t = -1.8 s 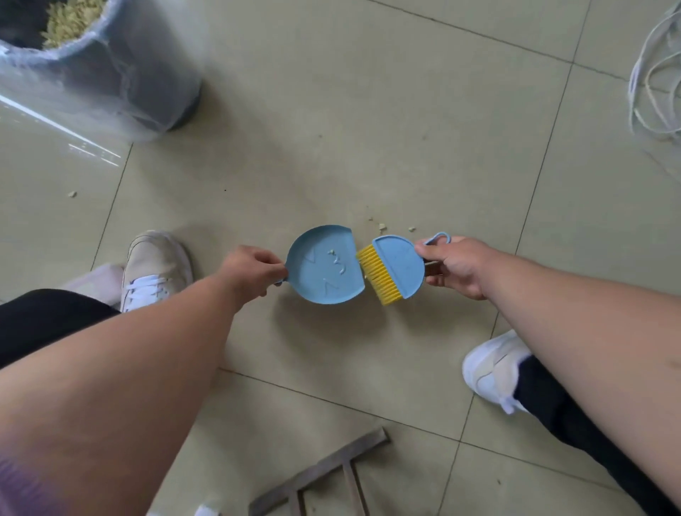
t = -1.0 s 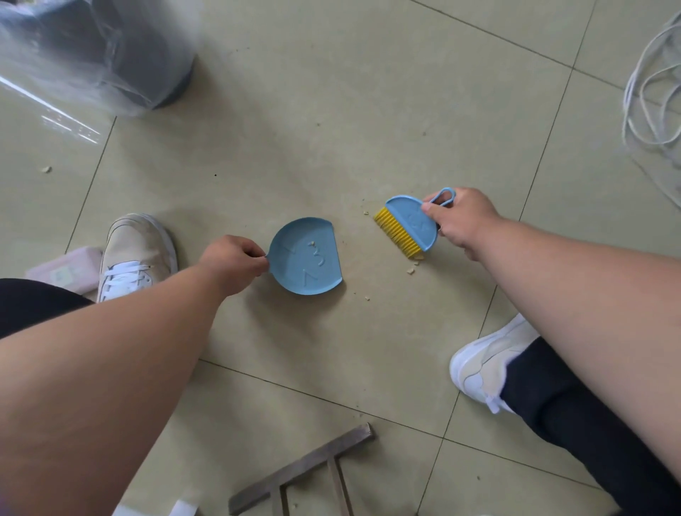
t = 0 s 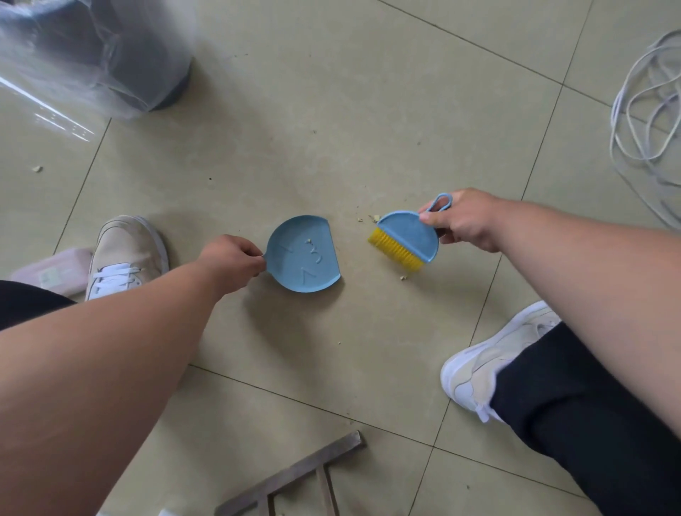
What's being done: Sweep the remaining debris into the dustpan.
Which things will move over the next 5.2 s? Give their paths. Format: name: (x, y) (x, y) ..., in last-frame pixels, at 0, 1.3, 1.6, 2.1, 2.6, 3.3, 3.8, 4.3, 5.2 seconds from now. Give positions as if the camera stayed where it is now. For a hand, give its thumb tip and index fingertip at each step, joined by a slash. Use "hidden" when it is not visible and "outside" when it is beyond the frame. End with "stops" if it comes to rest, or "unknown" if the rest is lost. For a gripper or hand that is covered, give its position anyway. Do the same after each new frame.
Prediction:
small blue dustpan: (302, 253) (252, 247) (272, 243) (325, 224) (333, 223) (338, 230) (322, 234) (315, 241) (296, 260)
blue hand brush with yellow bristles: (405, 238) (324, 247) (391, 202) (424, 155) (387, 207) (348, 225) (396, 186) (322, 238) (321, 243)
pile of pale yellow debris: (394, 217) (394, 217) (394, 217) (394, 217) (394, 223) (350, 239) (330, 249) (314, 254) (299, 275)
left hand: (262, 263)/(259, 272) (216, 258)/(205, 273) (235, 252)/(226, 264) (286, 233)/(279, 241) (294, 231)/(289, 238) (301, 240)/(290, 248) (282, 240)/(273, 250) (279, 248)/(275, 257) (252, 273)/(246, 282)
right hand: (421, 219)/(418, 218) (340, 238)/(339, 236) (411, 197)/(410, 196) (446, 162)/(438, 155) (414, 221)/(400, 209) (363, 252)/(358, 237) (412, 204)/(408, 198) (332, 263)/(329, 247) (334, 271)/(330, 251)

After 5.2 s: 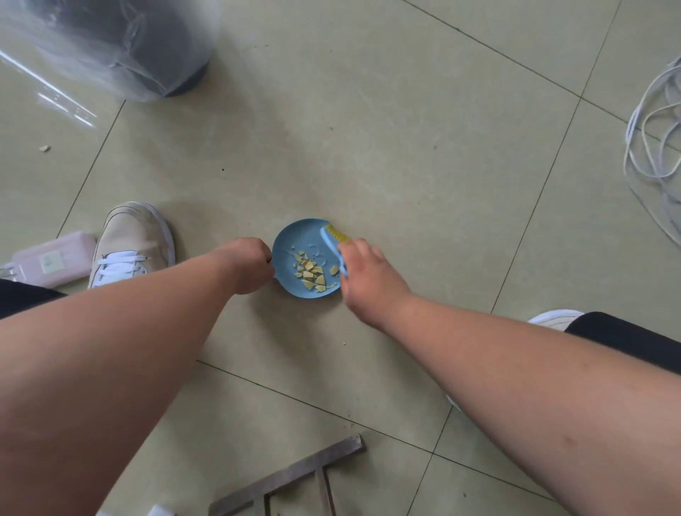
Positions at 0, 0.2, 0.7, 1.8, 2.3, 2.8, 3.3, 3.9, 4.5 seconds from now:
small blue dustpan: (306, 257) (304, 257) (291, 262) (284, 257) (282, 256) (292, 257) stops
blue hand brush with yellow bristles: (334, 241) (304, 254) (385, 223) (316, 243) (353, 236) (331, 234) (340, 243) (316, 241) (339, 243)
pile of pale yellow debris: (311, 272) (306, 273) (294, 277) (286, 271) (286, 269) (295, 271) stops
left hand: (261, 268)/(256, 277) (264, 270)/(257, 281) (244, 268)/(239, 275) (235, 258)/(227, 269) (234, 256)/(228, 267) (241, 269)/(248, 255) (252, 258)/(275, 219) (256, 264)/(271, 224) (244, 265)/(250, 230)
right hand: (346, 270)/(342, 250) (323, 280)/(317, 264) (392, 251)/(396, 232) (327, 262)/(321, 251) (365, 236)/(361, 236) (345, 237)/(334, 235) (351, 243)/(343, 240) (333, 243)/(320, 241) (354, 239)/(344, 241)

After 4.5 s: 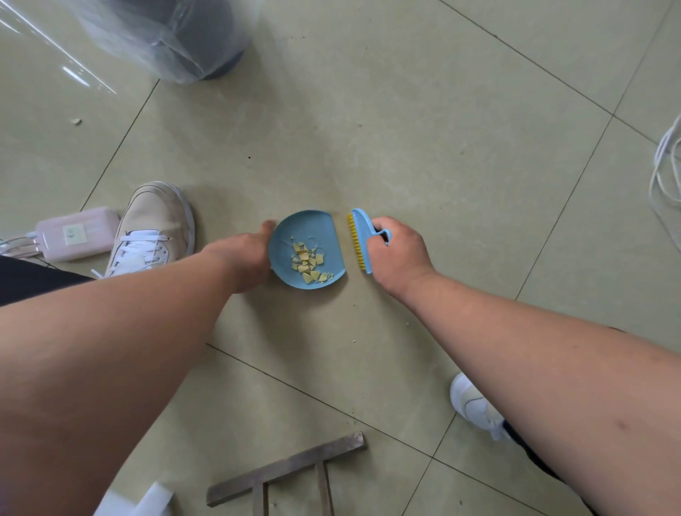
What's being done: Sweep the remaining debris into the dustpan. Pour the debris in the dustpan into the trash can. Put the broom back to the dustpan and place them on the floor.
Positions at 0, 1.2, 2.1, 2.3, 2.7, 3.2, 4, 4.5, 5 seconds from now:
small blue dustpan: (306, 249) (334, 239) outside outside outside outside outside outside outside
blue hand brush with yellow bristles: (361, 239) (386, 222) outside outside outside outside outside outside outside
pile of pale yellow debris: (309, 264) (323, 255) outside outside outside hidden hidden hidden hidden
left hand: (263, 254)/(271, 219) (285, 249)/(275, 253) outside outside outside outside outside outside (592, 69)/(637, 69)
right hand: (377, 237)/(366, 239) (406, 227)/(397, 233) outside outside outside outside outside outside outside

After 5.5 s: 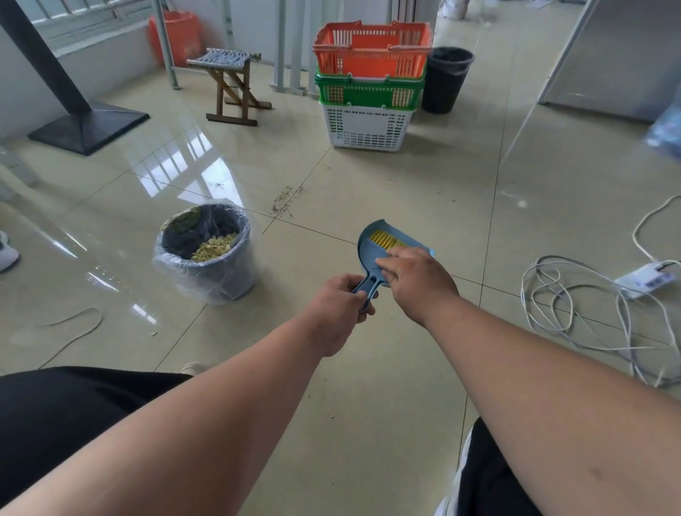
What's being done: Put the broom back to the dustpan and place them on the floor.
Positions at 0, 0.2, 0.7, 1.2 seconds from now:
small blue dustpan: (389, 250) (392, 248) (377, 313) (369, 313)
blue hand brush with yellow bristles: (381, 253) (384, 251) (373, 315) (368, 316)
left hand: (360, 297)/(372, 288) (361, 295)/(371, 285) (344, 341)/(349, 336) (344, 340)/(339, 341)
right hand: (386, 267)/(380, 257) (388, 265)/(387, 256) (380, 329)/(388, 318) (385, 334)/(391, 321)

